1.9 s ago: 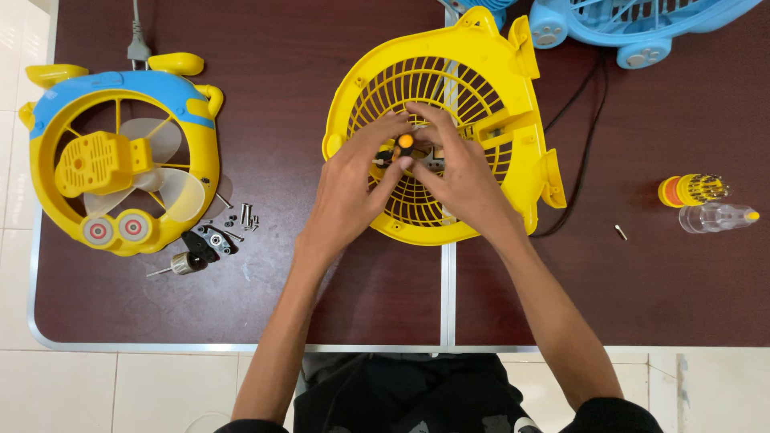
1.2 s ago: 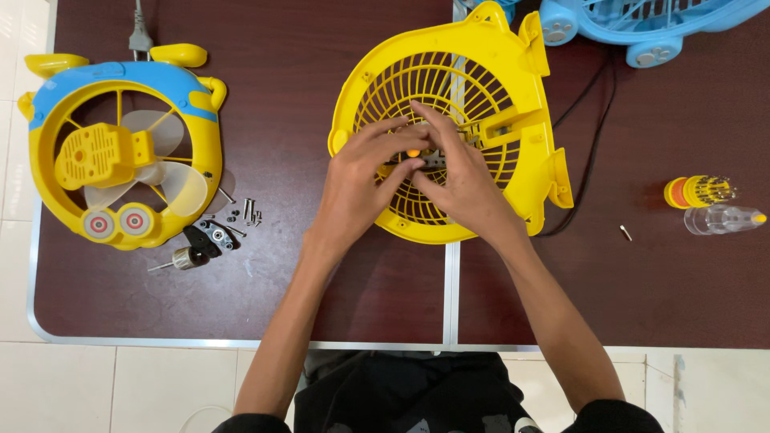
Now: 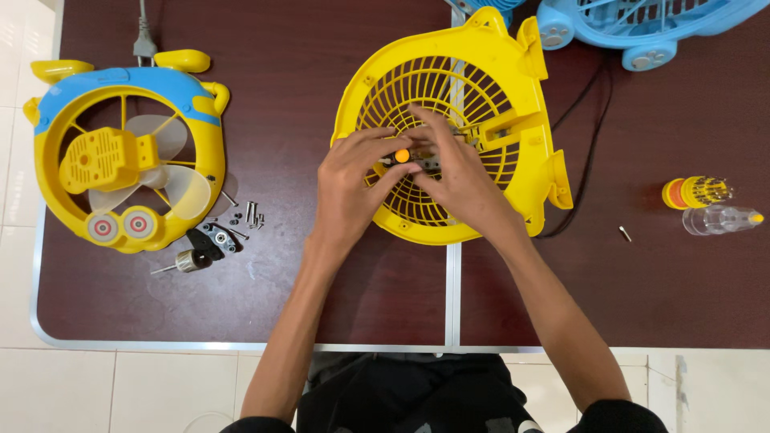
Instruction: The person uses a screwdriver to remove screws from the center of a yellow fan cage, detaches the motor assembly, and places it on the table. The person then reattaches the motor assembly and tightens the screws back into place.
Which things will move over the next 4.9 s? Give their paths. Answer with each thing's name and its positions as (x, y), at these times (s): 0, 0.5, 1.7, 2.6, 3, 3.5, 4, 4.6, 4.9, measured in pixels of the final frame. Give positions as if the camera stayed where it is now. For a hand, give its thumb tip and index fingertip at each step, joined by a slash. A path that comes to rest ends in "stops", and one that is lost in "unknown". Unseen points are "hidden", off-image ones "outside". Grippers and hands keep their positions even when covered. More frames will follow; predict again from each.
black and orange screwdriver: (405, 156) (332, 151) (191, 213) (144, 254) (198, 225) (361, 151) (419, 137) (429, 167) (445, 158)
yellow fan cage: (443, 132) (443, 132) (443, 132) (443, 132) (443, 132) (443, 132) (443, 132) (425, 142) (421, 144)
small silver screw: hidden hidden (280, 213) (268, 226) (257, 219) (243, 209) stops
left hand: (414, 166)/(405, 141) (344, 154)/(319, 135) (198, 213)/(167, 203) (152, 252)/(123, 244) (205, 231)/(178, 215) (314, 171)/(303, 146) (373, 164)/(382, 141) (363, 175)/(378, 151) (367, 170)/(381, 144)
right hand: (410, 172)/(411, 108) (402, 171)/(409, 156) (261, 232)/(259, 221) (232, 227)/(232, 222) (208, 253)/(182, 218) (361, 166)/(360, 137) (421, 186)/(415, 126) (424, 186)/(420, 126) (431, 177)/(434, 111)

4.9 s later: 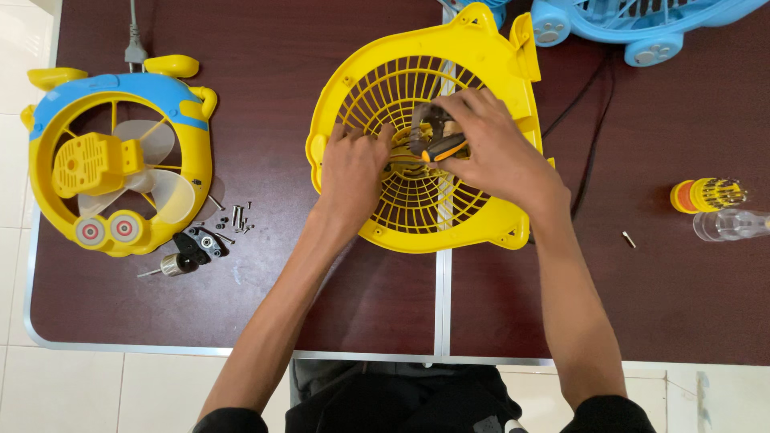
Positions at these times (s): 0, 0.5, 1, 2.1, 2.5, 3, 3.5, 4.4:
black and orange screwdriver: (446, 148) (448, 145) (447, 149) (442, 157) (439, 159) (441, 159) (399, 176) (450, 151)
yellow fan cage: (423, 137) (425, 137) (430, 134) (431, 136) (433, 136) (431, 140) (429, 139) (473, 138)
metal motor assembly with wires: (434, 127) (437, 124) (434, 128) (434, 137) (430, 143) (427, 146) (427, 142) (456, 144)
left hand: (370, 163)/(383, 137) (366, 170)/(381, 151) (379, 155)/(387, 139) (387, 149)/(405, 112) (316, 117)/(318, 102) (341, 167)/(342, 150) (341, 164)/(344, 144) (375, 169)/(379, 149)
right hand: (433, 168)/(435, 102) (437, 164)/(439, 98) (437, 170)/(436, 103) (439, 176)/(437, 113) (435, 180)/(434, 124) (431, 182)/(430, 125) (378, 196)/(385, 156) (432, 164)/(449, 120)

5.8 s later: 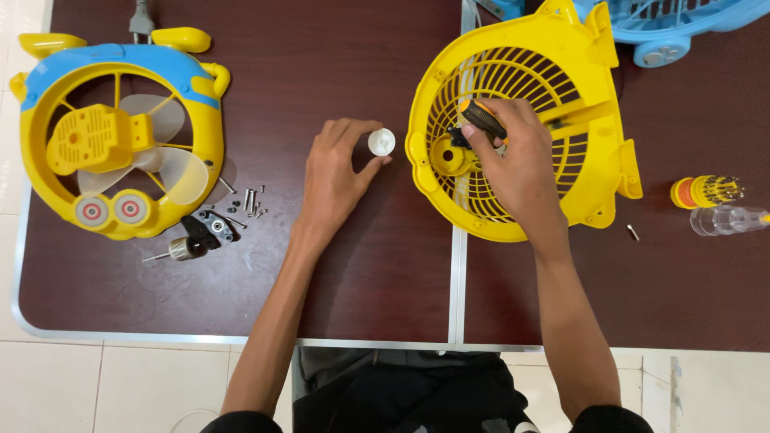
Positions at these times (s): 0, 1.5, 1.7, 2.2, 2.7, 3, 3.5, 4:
black and orange screwdriver: (485, 119) (326, 193) (435, 157) (495, 133) (507, 126) stops
yellow fan cage: (515, 125) (510, 146) (510, 146) (510, 146) (500, 134) stops
metal motor assembly with wires: (496, 142) (434, 185) (458, 172) (496, 151) (504, 147) stops
round white knob: (381, 142) (231, 213) stops
left hand: (386, 159)/(377, 128) (284, 205)/(260, 162) (372, 184)/(368, 147) (441, 171)/(458, 151) (414, 169)/(428, 167) (428, 173)/(426, 173) (432, 172)/(421, 170) (428, 172)/(426, 163)
right hand: (465, 126)/(475, 103) (306, 219)/(307, 184) (408, 177)/(416, 139) (482, 186)/(486, 116) (482, 171)/(508, 112) (482, 170)/(510, 110) (483, 167)/(511, 111) (484, 167)/(508, 105)

